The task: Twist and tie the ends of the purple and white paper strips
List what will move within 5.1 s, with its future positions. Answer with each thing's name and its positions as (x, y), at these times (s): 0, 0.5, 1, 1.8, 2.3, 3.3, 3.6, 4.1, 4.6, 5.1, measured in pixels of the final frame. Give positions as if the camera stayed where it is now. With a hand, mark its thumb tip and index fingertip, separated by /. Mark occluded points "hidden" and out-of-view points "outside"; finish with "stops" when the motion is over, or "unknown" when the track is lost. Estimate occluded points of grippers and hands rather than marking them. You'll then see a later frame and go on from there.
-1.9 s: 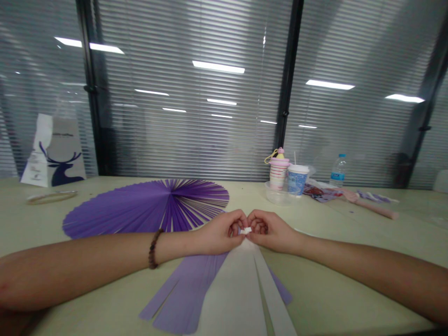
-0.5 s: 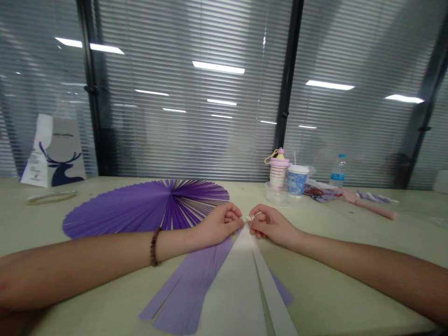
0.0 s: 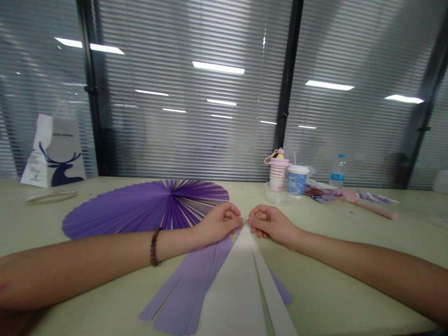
small folded white paper strip: (249, 219) (260, 196) (286, 179) hidden hidden hidden hidden hidden hidden hidden
long light purple paper strip: hidden hidden hidden (264, 267) (264, 267) (233, 228) (232, 230) (232, 231) (232, 222) (239, 211)
left hand: (245, 220)/(241, 217) (244, 219)/(242, 219) (242, 221)/(240, 219) (229, 199)/(218, 218) (229, 194)/(221, 217) (212, 214)/(218, 211) (214, 220)/(217, 221) (215, 220)/(217, 222) (217, 220)/(218, 222) (225, 224)/(225, 226)
right hand: (248, 221)/(250, 219) (257, 200)/(257, 198) (289, 179)/(292, 173) (254, 219)/(249, 213) (252, 232)/(244, 226) (225, 217)/(232, 221) (226, 220)/(231, 223) (229, 225)/(233, 225) (230, 213)/(231, 215) (237, 199)/(241, 204)

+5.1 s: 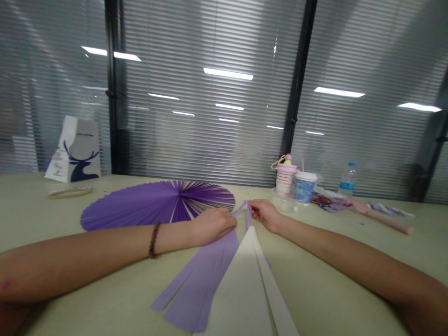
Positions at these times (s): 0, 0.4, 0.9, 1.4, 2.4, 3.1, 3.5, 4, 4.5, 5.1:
long light purple paper strip: (249, 215) (250, 214) (250, 214) (250, 213) (254, 220) (256, 217) (264, 214) (294, 201) (256, 240) (259, 251)
long light purple paper strip: (239, 211) (240, 210) (271, 227) (270, 228) (278, 236) (271, 238) (265, 224) (311, 208) (286, 247) (273, 224)
left hand: (235, 227)/(235, 229) (234, 229)/(230, 231) (230, 228)/(230, 231) (231, 228)/(230, 231) (238, 236)/(236, 237) (235, 234)/(232, 235) (234, 234)/(233, 234) (235, 232)/(235, 237) (234, 234)/(233, 235) (235, 226)/(238, 226)
right hand: (247, 203)/(250, 209) (250, 200)/(251, 204) (248, 200)/(250, 205) (250, 191)/(244, 208) (239, 219)/(239, 219) (243, 207)/(247, 210) (255, 184)/(257, 187) (283, 145)/(283, 147) (249, 214)/(246, 216) (252, 217)/(241, 211)

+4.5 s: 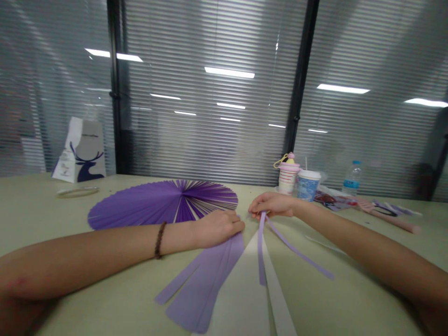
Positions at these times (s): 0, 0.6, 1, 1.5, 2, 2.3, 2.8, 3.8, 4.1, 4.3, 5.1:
short light purple paper strip: hidden (248, 215) (251, 232) (252, 228) (254, 217) (259, 197) (346, 131) (289, 235) (263, 242) (259, 234) (260, 241)
long light purple paper strip: (261, 238) (264, 249) (265, 263) stops
long light purple paper strip: (290, 245) (278, 222) (276, 231) (275, 225) (265, 219) (262, 222) (263, 221) (268, 220) stops
left hand: (239, 232)/(237, 233) (239, 224)/(242, 225) (251, 228)/(247, 232) (251, 226)/(247, 233) (250, 227)/(243, 235) (252, 230)/(244, 237) (252, 232)/(244, 239) (245, 214)/(238, 228) (257, 253)/(254, 252) (252, 240)/(249, 244) (250, 246)/(253, 247)
right hand: (253, 213)/(250, 214) (256, 215)/(245, 209) (259, 228)/(246, 222) (258, 230)/(249, 223) (260, 216)/(253, 212) (266, 195)/(261, 191) (350, 135)/(355, 109) (289, 232)/(280, 233) (263, 247)/(256, 246) (263, 235)/(258, 234) (262, 242)/(258, 239)

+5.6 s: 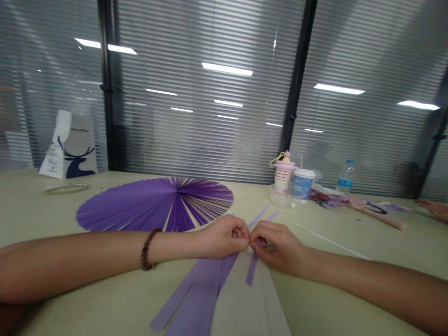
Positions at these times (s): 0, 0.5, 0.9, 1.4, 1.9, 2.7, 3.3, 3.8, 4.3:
left hand: (245, 246)/(248, 247) (247, 246)/(249, 248) (245, 248)/(248, 251) (248, 247)/(249, 250) (249, 250)/(251, 251) (246, 249)/(248, 252) (248, 246)/(248, 248) (250, 254)/(250, 258) (249, 255)/(250, 260)
right hand: (257, 248)/(254, 249) (256, 246)/(253, 246) (256, 249)/(253, 250) (255, 248)/(253, 246) (256, 250)/(253, 249) (256, 250)/(253, 252) (256, 253)/(254, 253) (255, 257)/(257, 254) (254, 259)/(255, 256)

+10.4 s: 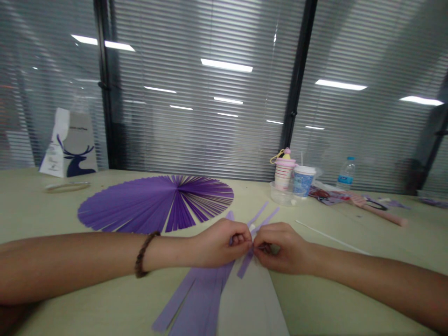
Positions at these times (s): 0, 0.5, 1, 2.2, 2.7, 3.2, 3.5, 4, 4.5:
left hand: (248, 247)/(248, 252) (246, 251)/(248, 256) (243, 254)/(246, 256) (244, 253)/(245, 255) (248, 250)/(248, 254) (244, 254)/(246, 257) stops

